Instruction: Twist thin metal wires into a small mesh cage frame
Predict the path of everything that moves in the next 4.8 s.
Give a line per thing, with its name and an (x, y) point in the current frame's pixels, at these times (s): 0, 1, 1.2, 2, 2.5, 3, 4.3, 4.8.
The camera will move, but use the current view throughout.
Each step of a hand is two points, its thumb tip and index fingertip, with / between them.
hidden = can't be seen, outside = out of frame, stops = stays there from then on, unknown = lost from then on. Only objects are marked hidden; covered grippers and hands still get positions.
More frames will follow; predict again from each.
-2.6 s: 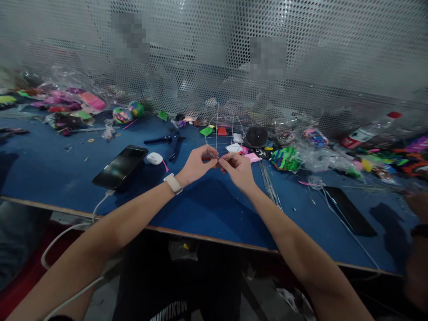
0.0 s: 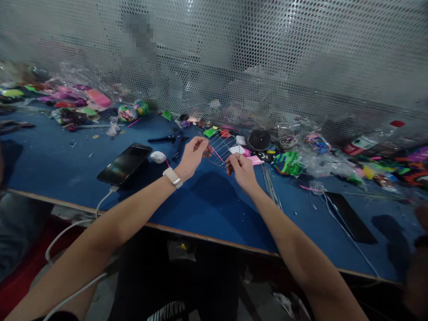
wire mesh cage frame: (221, 149) (220, 150) (221, 156) (225, 175) (223, 181) (225, 185) (225, 186) (222, 189)
left hand: (210, 139)/(208, 145) (204, 137)/(195, 123) (219, 155)/(224, 145) (227, 153)/(224, 152) (228, 154)/(228, 154) (229, 155)/(226, 160) (221, 164)/(223, 147) (217, 164)/(222, 158)
right hand: (229, 154)/(227, 163) (229, 153)/(229, 164) (226, 162)/(227, 167) (230, 155)/(233, 155) (224, 159)/(226, 161) (224, 159)/(228, 163) (222, 161)/(225, 164) (218, 165)/(221, 167)

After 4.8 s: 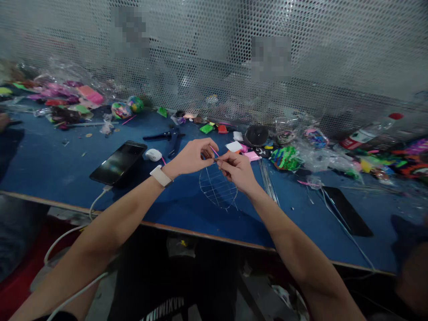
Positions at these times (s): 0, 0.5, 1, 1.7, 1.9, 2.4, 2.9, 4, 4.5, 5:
left hand: (213, 161)/(218, 154) (211, 160)/(217, 161) (212, 160)/(217, 155) (217, 151)/(221, 146) (217, 151)/(220, 146) (220, 149)/(224, 140) (217, 150)/(228, 143) (221, 158)/(217, 158) (219, 158)/(217, 158) (212, 158)/(212, 160)
right hand: (214, 162)/(217, 164) (215, 162)/(218, 164) (217, 161)/(216, 164) (218, 156)/(219, 159) (218, 156)/(219, 157) (219, 155)/(222, 155) (218, 156)/(222, 157) (218, 157)/(220, 157) (218, 158)/(219, 158) (214, 161)/(217, 163)

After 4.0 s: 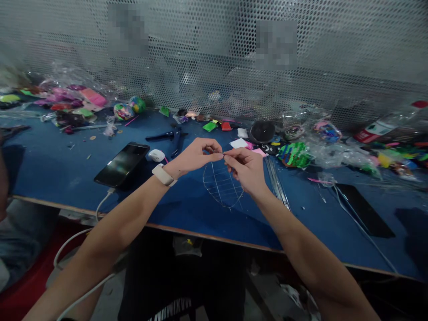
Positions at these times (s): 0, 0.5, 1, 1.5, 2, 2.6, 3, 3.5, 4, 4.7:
left hand: (225, 157)/(221, 158) (223, 157)/(221, 158) (216, 157)/(215, 160) (224, 157)/(212, 168) (220, 156)/(213, 165) (222, 152)/(220, 156) (221, 153)/(220, 157) (219, 153)/(217, 159) (222, 158)/(216, 161) (218, 151)/(216, 157)
right hand: (222, 156)/(224, 157) (222, 158)/(223, 158) (218, 160)/(221, 163) (221, 160)/(221, 161) (221, 161)/(221, 161) (221, 159)/(224, 158) (221, 157)/(226, 157) (222, 160)/(222, 162) (223, 160)/(220, 161) (223, 157)/(225, 148)

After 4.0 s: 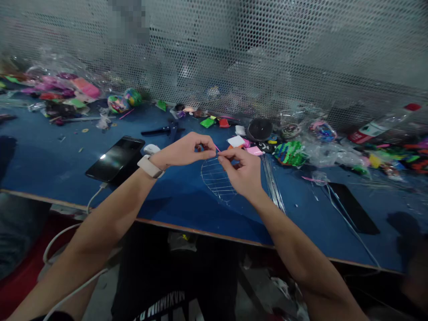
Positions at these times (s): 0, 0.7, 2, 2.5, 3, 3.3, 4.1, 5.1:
wire mesh cage frame: (220, 178) (219, 174) (227, 171) (227, 174) (220, 175) (219, 172) (222, 159) (223, 161)
left hand: (218, 155)/(213, 157) (215, 147)/(213, 153) (230, 153)/(221, 162) (233, 157)/(223, 164) (226, 151)/(220, 160) (223, 151)/(220, 158) (225, 155)/(219, 158) (225, 155)/(219, 159)
right hand: (220, 157)/(216, 158) (219, 153)/(222, 144) (228, 146)/(236, 141) (232, 140)/(234, 144) (227, 149)/(231, 134) (230, 149)/(222, 142) (230, 150)/(223, 147) (227, 150)/(236, 145)

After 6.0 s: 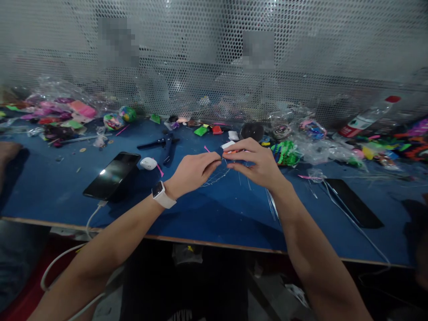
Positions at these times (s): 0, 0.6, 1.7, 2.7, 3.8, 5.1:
wire mesh cage frame: (217, 171) (219, 165) (217, 166) (216, 167) (215, 168) (210, 161)
left hand: (220, 162)/(218, 164) (221, 163)/(216, 167) (219, 161)/(214, 164) (219, 159)/(216, 160) (218, 159)/(216, 161) (204, 141)/(202, 151)
right hand: (225, 165)/(221, 159) (222, 156)/(223, 162) (225, 158)/(219, 156) (226, 159)/(219, 157) (225, 156)/(219, 156) (215, 152)/(214, 159)

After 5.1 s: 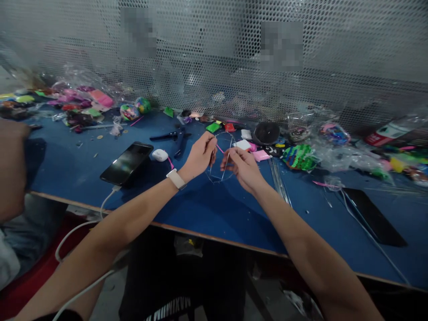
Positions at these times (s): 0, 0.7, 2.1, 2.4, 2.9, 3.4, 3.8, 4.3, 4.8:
wire mesh cage frame: (222, 158) (222, 159) (218, 174) stops
dark blue cutting pliers: (176, 136) (176, 136) (176, 136) (176, 136) (181, 123) (188, 107) (195, 110) (221, 120) (224, 129)
thin straight metal wire: hidden hidden hidden hidden (279, 190) (287, 165) (282, 157) (261, 158) (240, 147)
left hand: (218, 137)/(214, 147) (220, 141)/(217, 147) (198, 149)/(192, 144) (188, 146)/(181, 136) unknown
right hand: (228, 149)/(226, 156) (230, 147)/(230, 156) (276, 173)/(282, 179) (275, 173)/(281, 180) (277, 173)/(284, 180) (291, 158)/(297, 166) (291, 140)/(299, 140) (265, 135)/(257, 132) (240, 145)/(234, 146)

